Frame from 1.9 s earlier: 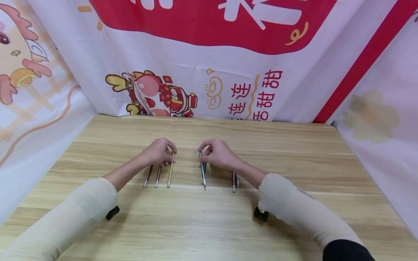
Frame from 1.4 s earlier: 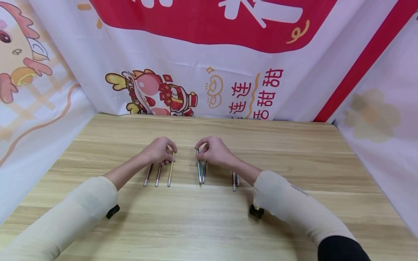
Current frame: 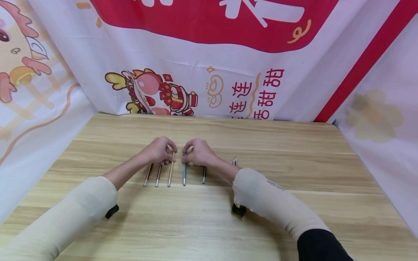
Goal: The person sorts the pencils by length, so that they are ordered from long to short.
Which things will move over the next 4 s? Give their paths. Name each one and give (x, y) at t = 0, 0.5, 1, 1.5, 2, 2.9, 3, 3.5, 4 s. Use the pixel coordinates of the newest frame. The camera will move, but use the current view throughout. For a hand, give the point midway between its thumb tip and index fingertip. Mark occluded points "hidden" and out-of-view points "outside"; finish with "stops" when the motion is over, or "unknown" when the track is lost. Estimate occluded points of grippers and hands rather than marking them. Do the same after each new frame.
left hand: (174, 156) (174, 157) (174, 157) (174, 157) (174, 156) (186, 154) (189, 155) (213, 161) (230, 164)
right hand: (179, 157) (180, 158) (184, 153) (198, 151) (217, 150) (232, 155) (234, 155) (239, 159) (241, 161)

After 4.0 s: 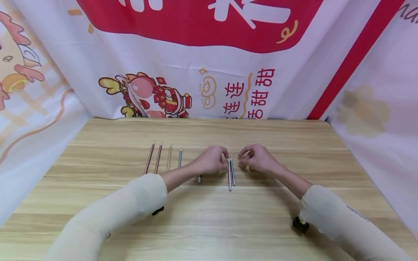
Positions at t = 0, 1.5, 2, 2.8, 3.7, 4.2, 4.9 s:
short red pencil: (229, 175) (218, 176) (212, 169) (191, 160) (187, 166) stops
left hand: (225, 164) (221, 169) (216, 163) (193, 155) (188, 160) stops
right hand: (235, 160) (234, 159) (230, 160) (226, 166) (228, 165) (227, 163) (223, 157)

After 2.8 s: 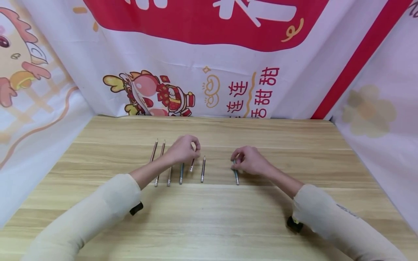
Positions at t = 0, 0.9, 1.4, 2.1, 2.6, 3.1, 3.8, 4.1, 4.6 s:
short red pencil: (194, 159) (190, 165) (191, 165) (193, 166) (197, 166) (194, 166) (192, 167) stops
short teal pencil: (236, 172) (239, 171) (241, 170) (235, 165) (230, 164) (215, 163) (200, 164) stops
left hand: (196, 154) (190, 158) (192, 159) (192, 160) (196, 160) (195, 161) (192, 161) stops
right hand: (228, 165) (231, 164) (230, 162) (226, 156) (222, 155) (210, 153) (196, 155) (193, 157) (192, 158)

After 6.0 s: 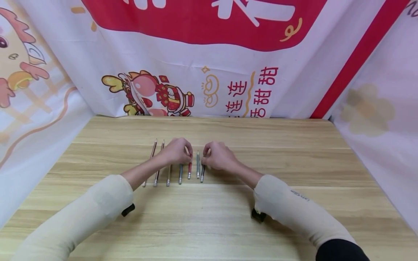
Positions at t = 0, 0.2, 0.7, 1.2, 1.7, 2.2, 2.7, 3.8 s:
short black pencil: (203, 170) (208, 170) (216, 167) (215, 163) (208, 163) (207, 163) stops
left hand: (188, 159) (188, 158) (186, 157) (184, 157) (182, 156) (188, 158) (199, 160) (199, 161)

